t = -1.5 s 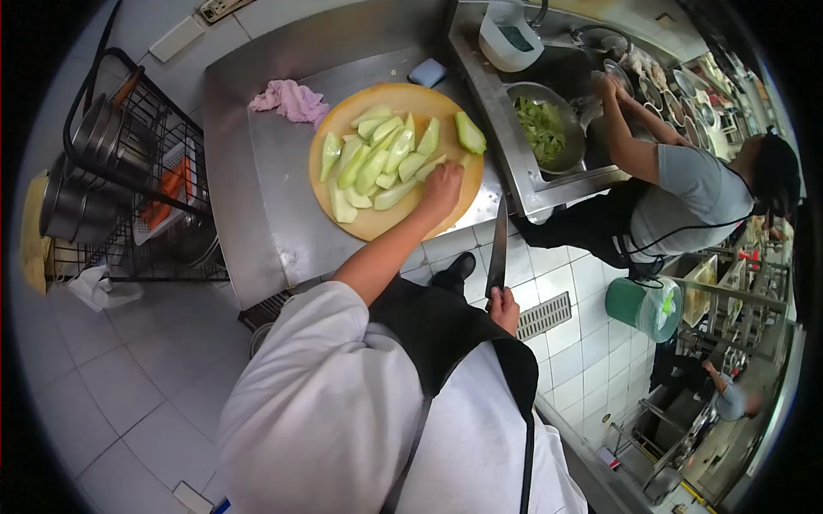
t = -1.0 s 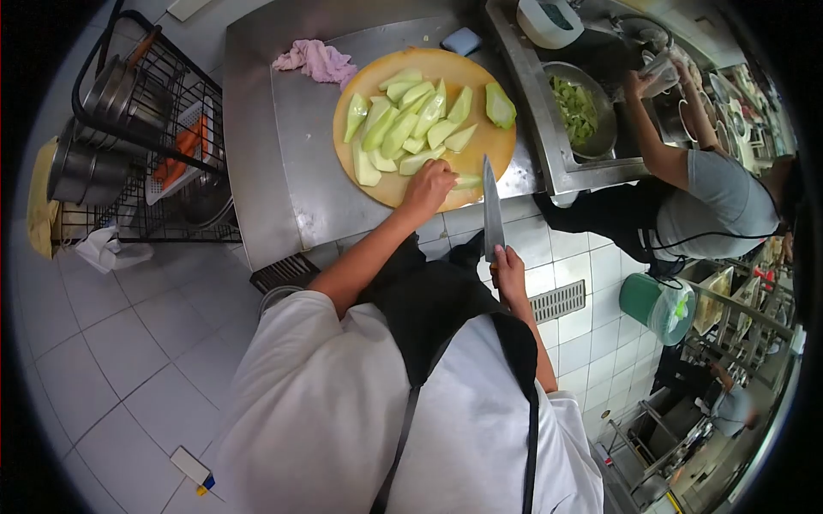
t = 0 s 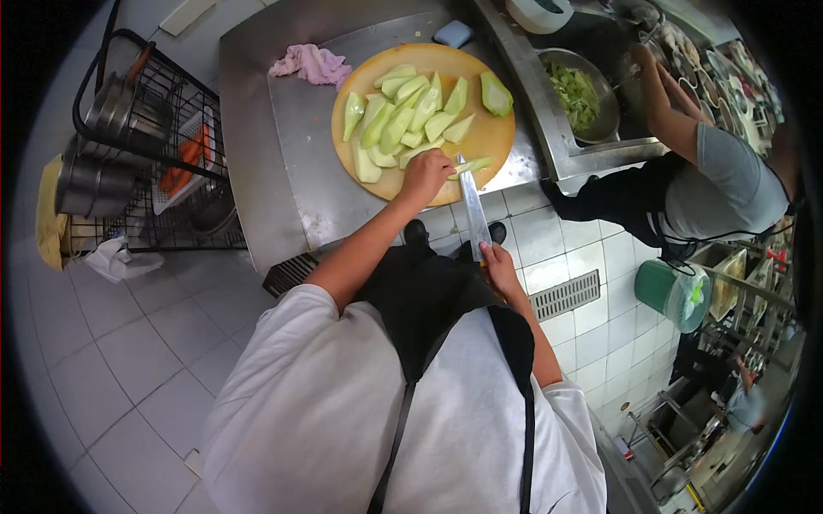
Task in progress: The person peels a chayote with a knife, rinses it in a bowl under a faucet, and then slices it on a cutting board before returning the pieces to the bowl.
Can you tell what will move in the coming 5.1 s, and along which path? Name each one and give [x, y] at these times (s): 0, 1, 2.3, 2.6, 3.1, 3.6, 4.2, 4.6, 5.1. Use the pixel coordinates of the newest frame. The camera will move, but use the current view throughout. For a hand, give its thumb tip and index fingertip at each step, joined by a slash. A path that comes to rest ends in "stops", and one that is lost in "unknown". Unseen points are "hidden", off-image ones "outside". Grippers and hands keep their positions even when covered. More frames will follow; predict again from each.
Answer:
kitchen knife with orange handle: [475, 216] [462, 221] [466, 229] [471, 227] [501, 220] [495, 218] [487, 227] [496, 230] [526, 230]
pale green chayote wedge: [468, 168] [457, 154] [457, 154] [457, 154] [459, 145] [413, 108] [365, 74] [372, 69] [367, 76]
left hand: [453, 171]/[451, 168] [442, 178]/[436, 172] [509, 134]/[506, 139] [467, 112]/[457, 108] [454, 158]/[448, 150] [391, 123]/[397, 122] [361, 78]/[356, 73] [377, 64]/[370, 58] [508, 95]/[486, 68]
right hand: [484, 241]/[481, 256] [478, 249]/[487, 256] [480, 256]/[488, 263] [488, 261]/[495, 271] [508, 252]/[507, 268] [502, 250]/[504, 268] [495, 261]/[499, 275] [504, 267]/[507, 280] [522, 268]/[519, 282]

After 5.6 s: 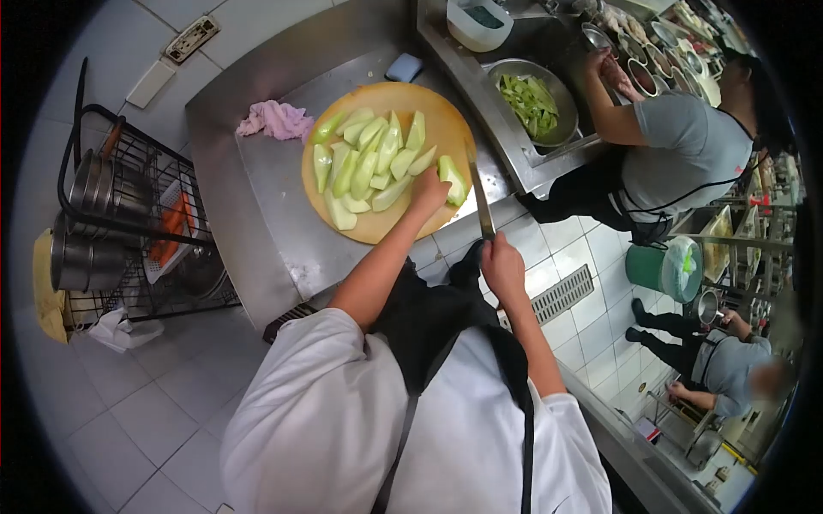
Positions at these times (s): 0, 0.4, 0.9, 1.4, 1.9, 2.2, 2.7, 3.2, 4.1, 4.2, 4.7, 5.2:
kitchen knife with orange handle: [482, 206] [454, 195] [455, 195] [448, 178] [455, 180] [478, 178] [491, 214] [490, 237] [478, 230] [477, 231] [467, 232] [464, 230]
large green chayote piece: [451, 180] [449, 183] [448, 179] [448, 183] [457, 179] [457, 179] [461, 163] [445, 139] stops
pale green chayote wedge: hidden hidden hidden hidden [438, 179] [426, 191] [424, 192] [423, 193] [453, 191] stops
left hand: [451, 185]/[440, 172] [440, 185]/[434, 176] [440, 186]/[435, 176] [439, 188]/[435, 177] [440, 200]/[427, 173] [416, 214]/[413, 193] [455, 170]/[464, 156] [416, 213]/[409, 198] [442, 201]/[441, 200] stops
right hand: [488, 243]/[495, 246] [467, 238]/[473, 237] [468, 237]/[472, 237] [460, 217]/[464, 217] [463, 210]/[470, 212] [481, 214]/[482, 222] [490, 249]/[492, 258] [495, 271]/[497, 280] [485, 257]/[487, 273] [482, 258]/[485, 274] [476, 257]/[480, 273] [478, 254]/[482, 268]

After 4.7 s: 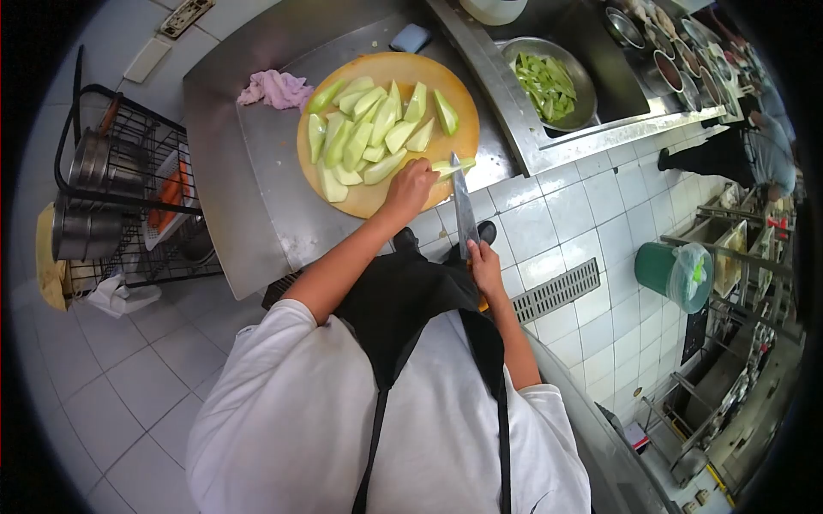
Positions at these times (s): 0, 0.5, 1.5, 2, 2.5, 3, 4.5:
kitchen knife with orange handle: [464, 212] [461, 210] [443, 221] [448, 232] [448, 235] [488, 232] [450, 210]
pale green chayote wedge: [446, 168] [449, 167] [441, 164] [435, 160] [435, 160] [448, 157] [428, 174]
left hand: [433, 180]/[433, 178] [433, 179]/[433, 178] [424, 179]/[423, 177] [419, 182]/[414, 168] [476, 78]/[468, 66] [442, 175]/[438, 156] [424, 182]/[417, 177]
right hand: [471, 240]/[475, 257] [472, 237]/[477, 252] [456, 248]/[465, 258] [469, 262]/[480, 270] [470, 268]/[480, 277] [498, 267]/[503, 284] [475, 262]/[479, 238]

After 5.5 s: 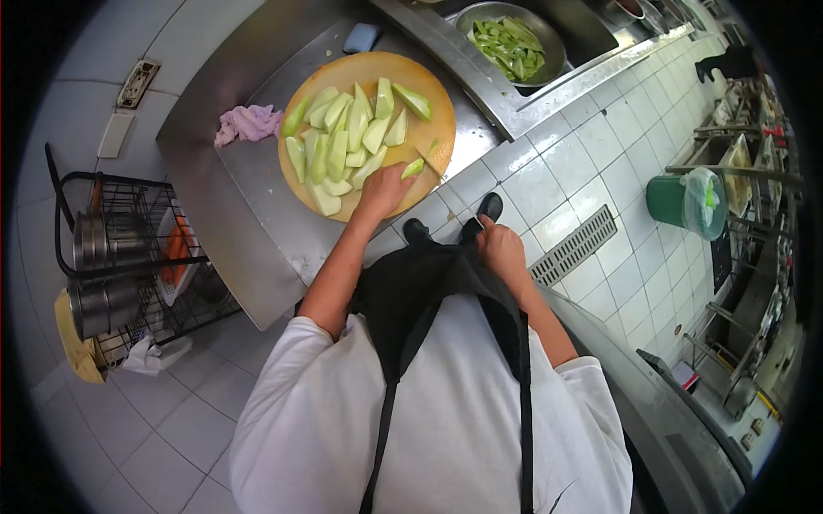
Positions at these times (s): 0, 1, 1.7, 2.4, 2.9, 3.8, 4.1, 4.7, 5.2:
kitchen knife with orange handle: [457, 195] [449, 195] [450, 187] [476, 193] [463, 194] [518, 176] [503, 163] [482, 164] [473, 164]
large green chayote piece: [413, 102] [413, 102] [413, 102] [413, 102] [413, 102] [408, 94] [421, 96] [442, 143] [437, 150]
pale green chayote wedge: [411, 168] [407, 173] [369, 140] [370, 121] stops
left hand: [415, 178]/[405, 176] [409, 182]/[398, 177] [371, 154]/[356, 142] [433, 154]/[432, 141] [431, 146]/[427, 146] [427, 122]/[438, 113] [438, 115]/[427, 102] [432, 157]/[432, 144] [427, 154]/[423, 149]
right hand: [481, 236]/[482, 220] [484, 235]/[485, 223] [478, 232]/[477, 215] [489, 228]/[487, 236] [480, 227]/[484, 237] [521, 218]/[519, 225] [513, 206]/[514, 217] [495, 199]/[502, 201] [485, 196]/[496, 206]

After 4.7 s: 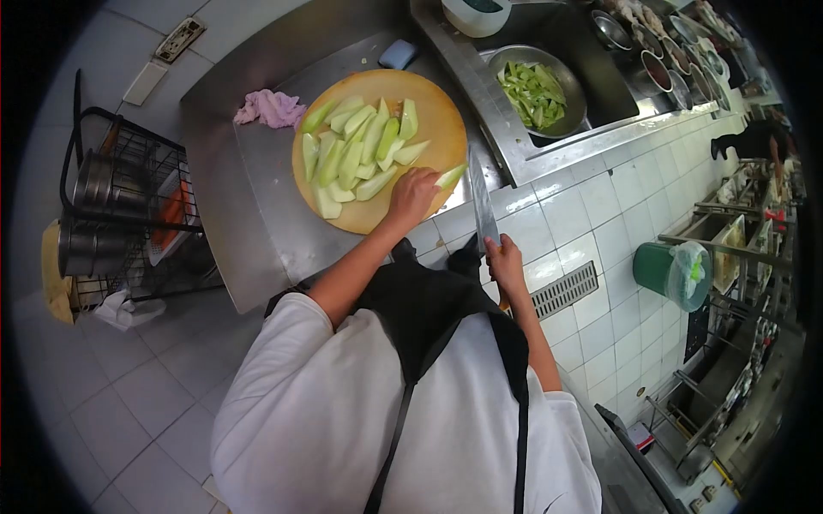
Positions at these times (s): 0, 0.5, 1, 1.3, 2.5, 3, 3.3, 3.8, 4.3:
kitchen knife with orange handle: [482, 203] [474, 201] [463, 214] [461, 217] [446, 218] [440, 232] [440, 230] [473, 232] [487, 217]
left hand: [437, 187]/[441, 175] [433, 183]/[431, 178] [434, 181]/[431, 179] [434, 183]/[429, 182] [428, 186]/[423, 184] [417, 204]/[413, 194] [415, 210]/[407, 200] [444, 136]/[436, 126] [443, 181]/[432, 169]
right hand: [486, 238]/[493, 241] [478, 233]/[486, 245] [471, 245]/[477, 258] [469, 247]/[477, 258] [458, 247]/[466, 254] [455, 260]/[464, 267] [457, 263]/[466, 270] [479, 266]/[484, 277] [489, 258]/[493, 263]

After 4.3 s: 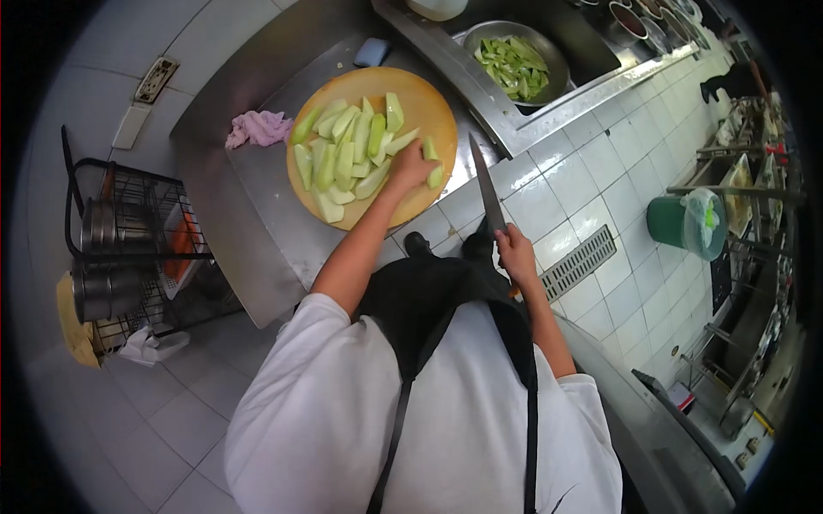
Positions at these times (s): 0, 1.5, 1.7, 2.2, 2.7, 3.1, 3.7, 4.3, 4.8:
kitchen knife with orange handle: [489, 193] [468, 189] [472, 186] [489, 169] [553, 135] [598, 103] [643, 95] [667, 124] [706, 200]
metal colander of green peels: [516, 66] [516, 66] [516, 66] [516, 66] [516, 66] [516, 66] [506, 72] [521, 53] [648, 74]
large green chayote piece: [433, 166] [395, 176] [402, 165] [422, 154] [397, 178] [397, 178] [397, 178] hidden hidden
left hand: [438, 166]/[426, 155] [395, 183]/[393, 175] [394, 176]/[394, 168] [427, 163]/[431, 151] [455, 133]/[449, 133] [562, 60]/[577, 49] [488, 88]/[479, 93] [500, 83]/[496, 83] [632, 97]/[625, 91]
right hand: [498, 233]/[503, 238] [491, 235]/[508, 213] [488, 233]/[505, 218] [505, 211]/[517, 199] [574, 175]/[585, 159] [615, 137]/[625, 129] [662, 128]/[669, 117] [680, 157]/[685, 148] [705, 227]/[708, 225]

